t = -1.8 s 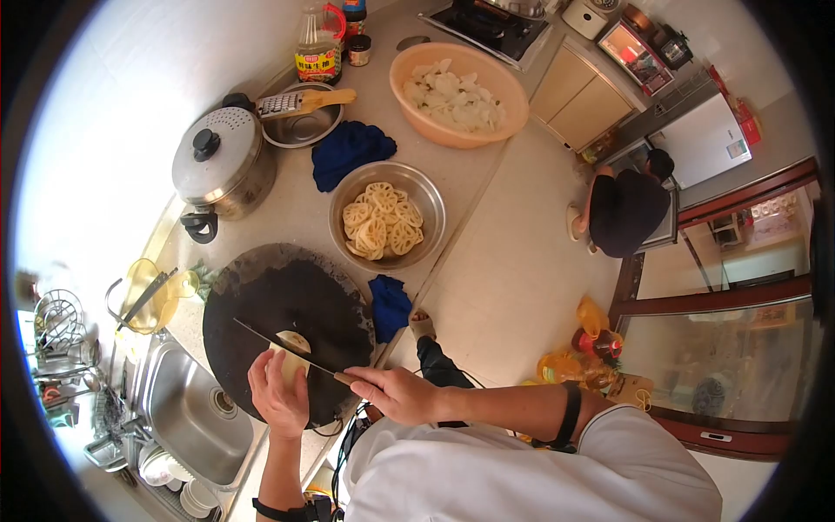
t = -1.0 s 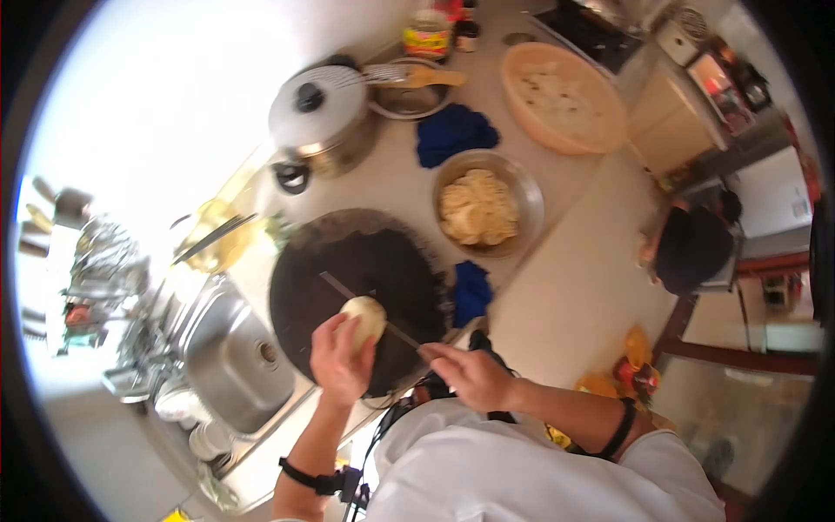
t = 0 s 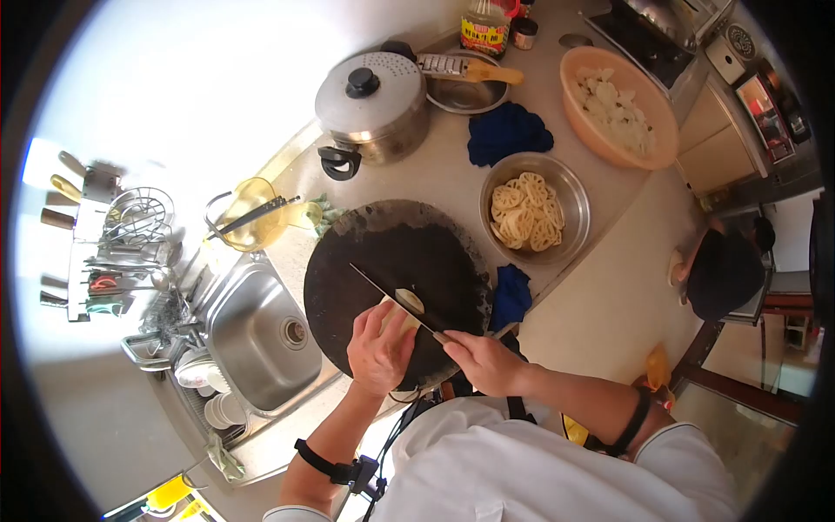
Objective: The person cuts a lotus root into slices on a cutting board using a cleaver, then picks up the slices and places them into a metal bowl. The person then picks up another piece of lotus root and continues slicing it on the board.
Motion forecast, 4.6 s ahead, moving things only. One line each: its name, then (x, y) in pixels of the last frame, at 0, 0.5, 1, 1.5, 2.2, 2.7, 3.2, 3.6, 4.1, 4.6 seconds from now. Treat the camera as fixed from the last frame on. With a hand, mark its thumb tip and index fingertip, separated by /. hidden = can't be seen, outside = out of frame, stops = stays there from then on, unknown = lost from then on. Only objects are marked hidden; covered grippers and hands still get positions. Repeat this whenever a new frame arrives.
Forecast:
steel cleaver with dark handle: (404, 308) (398, 313) (399, 319) (396, 290) (394, 325) (387, 292) (391, 330) (392, 329) (388, 305) (386, 323)
peeled lotus root piece: (402, 312) (403, 318) (396, 316) (396, 322) (394, 323) (393, 322) (392, 329) stops
left hand: (408, 333)/(406, 310) (410, 336)/(401, 318) (407, 337)/(402, 318) (409, 337)/(397, 317) (407, 338)/(394, 320) (409, 338)/(393, 320) (403, 344)/(385, 323) stops
right hand: (448, 345)/(442, 331) (452, 355)/(446, 344) (450, 362)/(447, 346) (436, 328)/(433, 328) (443, 365)/(442, 358) (428, 326)/(427, 328) (442, 370)/(439, 359) (439, 372)/(436, 356) (422, 336)/(424, 340) (439, 364)/(436, 358)

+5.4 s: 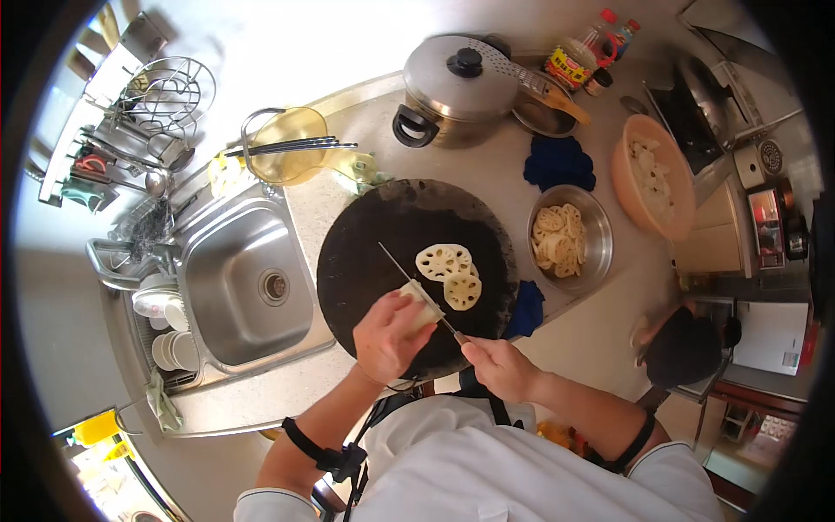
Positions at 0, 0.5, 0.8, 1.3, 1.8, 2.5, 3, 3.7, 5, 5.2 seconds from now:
steel cleaver with dark handle: (425, 298) (435, 291) (429, 316) (420, 313) (418, 283) (419, 312) (418, 284) (493, 299) (645, 268) (661, 260)
peeled lotus root piece: (417, 307) (417, 309) (416, 312) (415, 310) (411, 311) (412, 313) (404, 308) (383, 305) stops
bunch of lotus root slices: (450, 273) (450, 273) (450, 273) (450, 273) (450, 273) (450, 273) (450, 273) (447, 276) (586, 244) (586, 244)
left hand: (427, 325)/(419, 302) (432, 329)/(419, 309) (430, 329)/(419, 309) (424, 328)/(415, 307) (423, 330)/(412, 309) (424, 330)/(415, 313) (418, 328)/(409, 304) (492, 297)/(468, 250) (557, 272)/(560, 236) (415, 298)/(397, 267)
right hand: (467, 350)/(453, 346) (478, 343)/(464, 342) (479, 367)/(467, 360) (468, 363)/(458, 352) (460, 330)/(452, 336) (467, 363)/(454, 350) (461, 331)/(455, 334) (524, 329)/(499, 357) (655, 308)/(638, 326) (671, 305)/(647, 314)

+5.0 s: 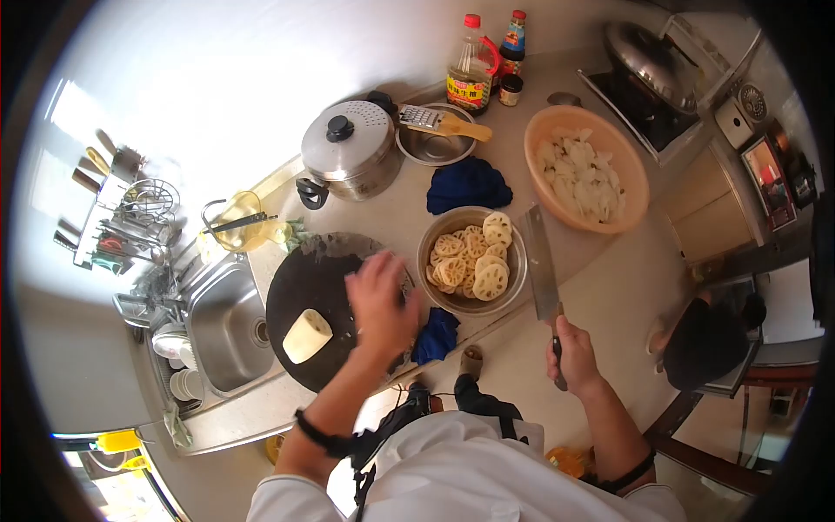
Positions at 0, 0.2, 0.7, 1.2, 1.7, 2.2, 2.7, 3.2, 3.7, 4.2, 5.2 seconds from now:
steel cleaver with dark handle: (543, 274) (553, 261) (457, 291) (413, 311) (338, 344) (334, 343) (334, 342) (322, 301) (313, 341) (321, 341) (322, 308)
peeled lotus root piece: (307, 335) (307, 334) (317, 329) (316, 342) (345, 333) (347, 333) (346, 332) (343, 332) (343, 332) stops
left hand: (414, 295)/(400, 262) (305, 326)/(284, 303) (325, 351)/(301, 310) (318, 356)/(288, 321) (346, 351)/(320, 318) (342, 350)/(327, 327) (338, 348)/(324, 326) (333, 348)/(315, 323) (333, 352)/(316, 326) (330, 352)/(316, 326) (337, 347)/(319, 325)
right hand: (562, 317)/(547, 341) (575, 310)/(549, 326) (476, 364)/(469, 363) (438, 387)/(437, 369) (378, 387)/(375, 371) (367, 389)/(373, 378) (360, 383)/(362, 375) (349, 331)/(355, 353) (344, 382)/(349, 379) (350, 382)/(363, 379) (351, 338)/(362, 360)

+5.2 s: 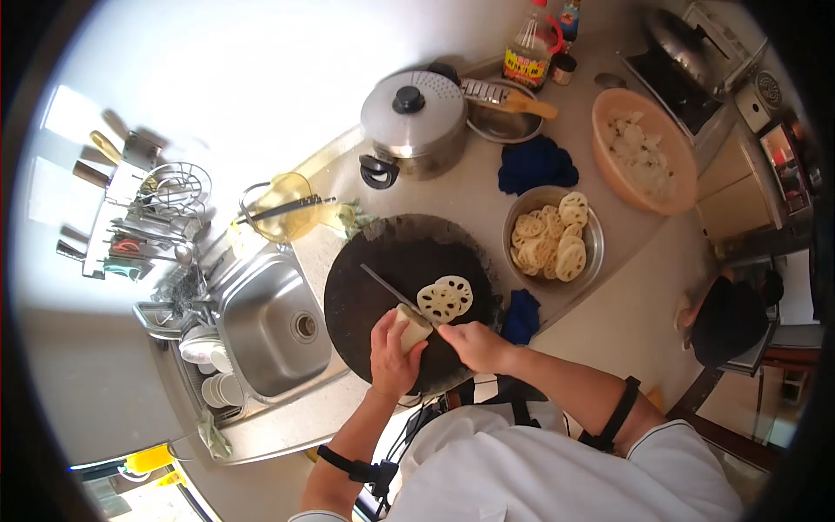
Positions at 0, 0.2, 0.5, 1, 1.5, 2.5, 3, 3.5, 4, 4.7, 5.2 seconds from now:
steel cleaver with dark handle: (406, 300) (421, 313) (417, 346) (418, 342) (403, 314) (403, 339) (407, 310) (394, 345) (398, 314) (393, 345) (387, 317)
peeled lotus root piece: (411, 328) (408, 333) (403, 329) (404, 326) (400, 331) (400, 329) (398, 332) (401, 331) (401, 334) (399, 334) (392, 336)
left hand: (423, 342)/(405, 320) (425, 347)/(398, 321) (397, 337)/(381, 321) (402, 331)/(391, 321) (402, 328)/(386, 321) (403, 330)/(387, 322) (398, 330)/(384, 323) (399, 334)/(389, 326) (396, 330)/(385, 323) stops
right hand: (445, 331)/(453, 353) (465, 348)/(464, 360) (463, 385)/(468, 387) (463, 380)/(465, 383) (440, 347)/(446, 359) (441, 379)/(446, 375) (441, 350)/(443, 358) (435, 384)/(435, 375) (432, 344)/(443, 361) (434, 382)/(434, 379) (419, 347)/(432, 362)

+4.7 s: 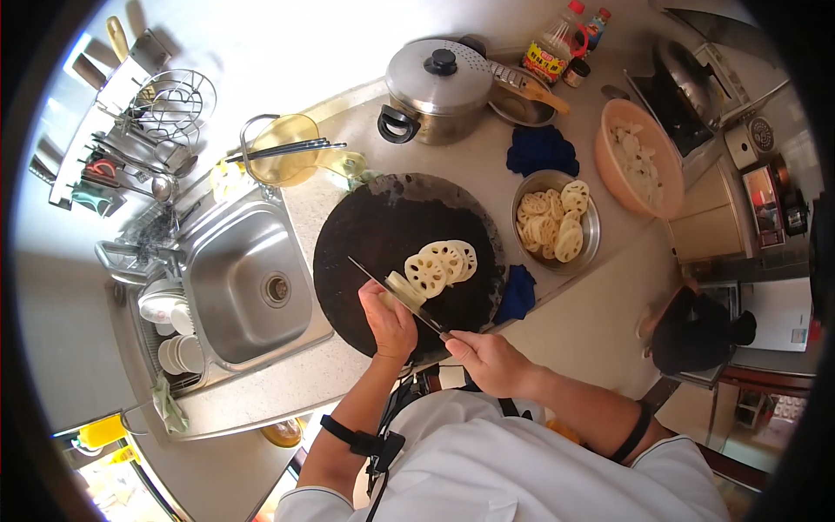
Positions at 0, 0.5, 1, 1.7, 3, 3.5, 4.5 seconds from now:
steel cleaver with dark handle: (404, 301) (393, 274) (386, 296) (393, 297) (417, 301) (401, 321) (400, 318)
right hand: (452, 343)/(444, 342) (428, 307)/(436, 327) (434, 339)/(432, 340) (429, 333)/(440, 346) (460, 349)/(454, 349) (444, 362)/(442, 365) (445, 370)/(446, 348)

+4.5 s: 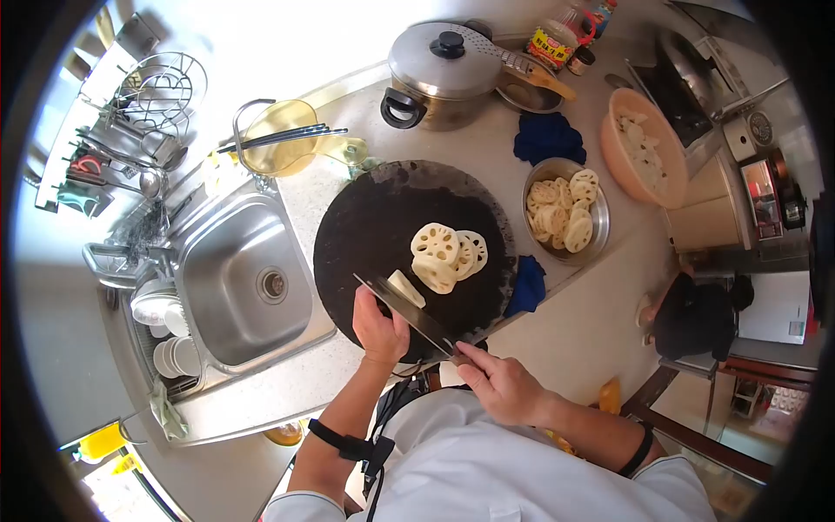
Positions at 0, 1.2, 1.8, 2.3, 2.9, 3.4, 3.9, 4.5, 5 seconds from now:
steel cleaver with dark handle: (412, 316) (390, 268) (441, 292) (539, 267) (525, 267) (523, 280) (512, 285) (604, 272) (661, 226)
bunch of lotus root slices: (446, 256) (446, 256) (446, 256) (446, 256) (447, 253) (425, 254) (418, 253) (519, 228) (554, 214)
left hand: (400, 296)/(384, 285) (406, 296)/(386, 291) (372, 283)/(362, 270) (493, 305)/(457, 252) (492, 269)/(460, 222) (464, 275)/(460, 221) (456, 267)/(451, 234) (572, 253)/(586, 220) (591, 242)/(603, 206)
right hand: (463, 369)/(461, 346) (429, 313)/(424, 313) (482, 339)/(469, 320) (570, 314)/(548, 317) (553, 296)/(559, 340) (544, 300)/(542, 340) (527, 292)/(537, 335) (617, 294)/(620, 343) (671, 267)/(659, 305)

